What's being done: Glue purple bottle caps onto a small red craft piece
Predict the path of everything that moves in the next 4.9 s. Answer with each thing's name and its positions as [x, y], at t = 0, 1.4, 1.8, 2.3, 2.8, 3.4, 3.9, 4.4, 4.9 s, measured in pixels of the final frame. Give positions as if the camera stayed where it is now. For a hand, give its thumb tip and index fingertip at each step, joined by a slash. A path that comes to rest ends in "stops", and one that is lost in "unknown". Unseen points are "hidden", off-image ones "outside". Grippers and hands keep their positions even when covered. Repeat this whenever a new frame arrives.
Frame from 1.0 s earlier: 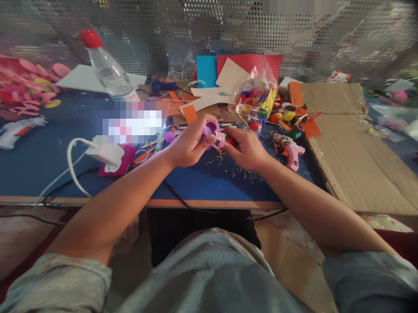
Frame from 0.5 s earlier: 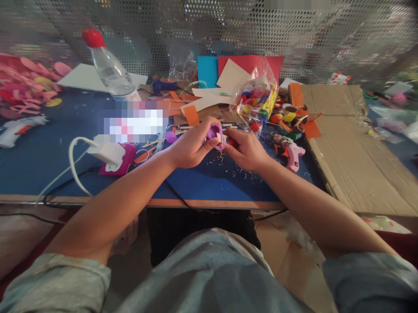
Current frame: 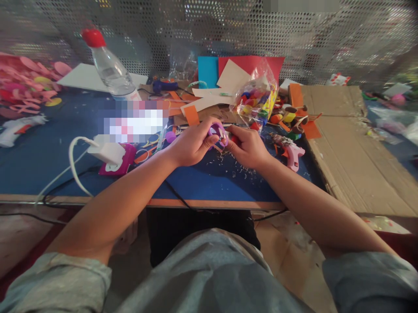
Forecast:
purple bottle cap: [216, 135] [217, 139] [214, 134] [212, 143] [215, 135] stops
left hand: [221, 139]/[222, 128] [224, 149]/[216, 141] [224, 143]/[217, 136] [219, 148]/[214, 148] [224, 146]/[219, 133] [221, 139]/[217, 133] stops

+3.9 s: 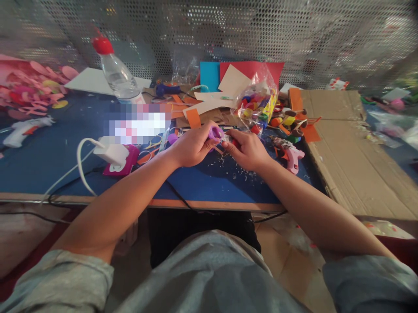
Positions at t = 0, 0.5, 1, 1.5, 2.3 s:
right hand: [219, 144]/[228, 146] [220, 144]/[228, 148] [218, 144]/[226, 147] [220, 143]/[228, 147] [221, 139]/[226, 134]

